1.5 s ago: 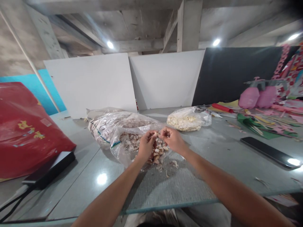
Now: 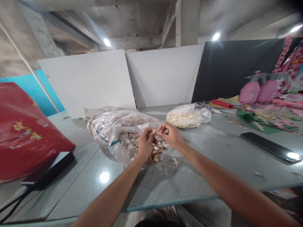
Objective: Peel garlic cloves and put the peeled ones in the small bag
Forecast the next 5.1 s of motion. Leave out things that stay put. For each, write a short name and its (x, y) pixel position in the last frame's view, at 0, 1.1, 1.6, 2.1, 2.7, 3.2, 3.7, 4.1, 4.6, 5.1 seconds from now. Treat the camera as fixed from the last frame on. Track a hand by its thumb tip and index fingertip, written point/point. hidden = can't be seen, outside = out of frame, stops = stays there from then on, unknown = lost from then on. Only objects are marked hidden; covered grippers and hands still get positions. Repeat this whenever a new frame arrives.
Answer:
right hand: (158, 132)/(160, 131) (158, 134)/(160, 135) (159, 132)/(160, 133) (157, 136)/(156, 136) (158, 133)/(154, 132) (159, 132)/(155, 132) (159, 134)/(156, 135) (160, 135)/(158, 136) (162, 132)/(160, 133) (158, 132)/(157, 130)

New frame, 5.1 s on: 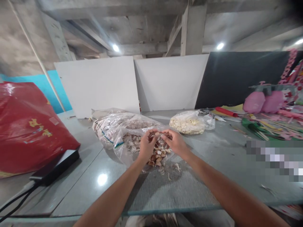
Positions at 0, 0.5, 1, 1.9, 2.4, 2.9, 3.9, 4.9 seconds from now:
right hand: (163, 136)/(161, 134) (163, 136)/(162, 135) (163, 137)/(159, 135) (164, 137)/(161, 137) (163, 137)/(163, 139) (162, 137)/(161, 137) (164, 140)/(165, 142) (164, 136)/(161, 138)

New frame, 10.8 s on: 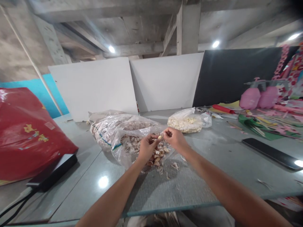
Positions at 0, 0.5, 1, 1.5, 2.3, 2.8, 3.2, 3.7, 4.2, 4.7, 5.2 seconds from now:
small garlic clove: (160, 137) (159, 138) (184, 120) hidden hidden hidden hidden hidden hidden hidden hidden
left hand: (161, 139)/(159, 139) (159, 140)/(158, 137) (155, 144)/(157, 143) (151, 148)/(154, 147) (156, 139)/(157, 135) (160, 139)/(159, 136) (159, 143)/(159, 137) (157, 145)/(159, 140) stops
right hand: (165, 134)/(164, 136) (163, 136)/(160, 137) (183, 119)/(181, 118) (192, 120)/(192, 118) (163, 139)/(160, 136) (160, 139)/(159, 139) (160, 139)/(158, 138) (162, 142)/(159, 143) (164, 141)/(160, 143) (163, 141)/(160, 143) (161, 143)/(159, 145)

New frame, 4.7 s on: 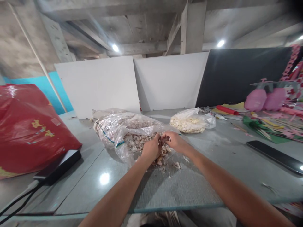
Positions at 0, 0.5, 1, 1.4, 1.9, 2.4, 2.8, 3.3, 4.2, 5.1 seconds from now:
left hand: (160, 143)/(159, 140) (159, 144)/(159, 140) (160, 139)/(159, 136) (161, 140)/(159, 138) (162, 141)/(162, 137) (161, 143)/(164, 139) (161, 142)/(164, 137) (161, 137)/(159, 134) (161, 138)/(159, 133) (161, 140)/(162, 135)
right hand: (165, 141)/(163, 142) (164, 142)/(161, 144) (164, 136)/(162, 137) (163, 138)/(159, 137) (163, 138)/(162, 143) (165, 141)/(166, 146) (165, 138)/(165, 144) (167, 137)/(169, 140) (162, 135)/(160, 137) (162, 137)/(161, 140)

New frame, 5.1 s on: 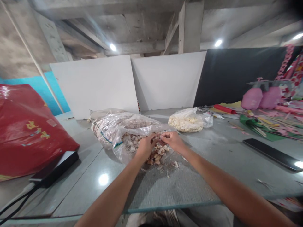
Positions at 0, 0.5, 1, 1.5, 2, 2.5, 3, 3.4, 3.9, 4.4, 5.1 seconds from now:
left hand: (159, 140)/(160, 135) (161, 141)/(162, 135) (157, 135)/(160, 132) (156, 135)/(157, 135) (160, 138)/(160, 137) (158, 136)/(160, 137) (156, 135)/(157, 136) (158, 135)/(158, 138) (155, 133)/(155, 138) (155, 133)/(157, 132) (160, 136)/(161, 134)
right hand: (160, 137)/(159, 140) (163, 138)/(161, 141) (163, 134)/(162, 137) (164, 133)/(163, 135) (163, 137)/(161, 139) (163, 136)/(162, 139) (163, 133)/(162, 135) (160, 138)/(161, 138) (160, 138)/(161, 140) (161, 136)/(158, 135) (164, 138)/(163, 139)

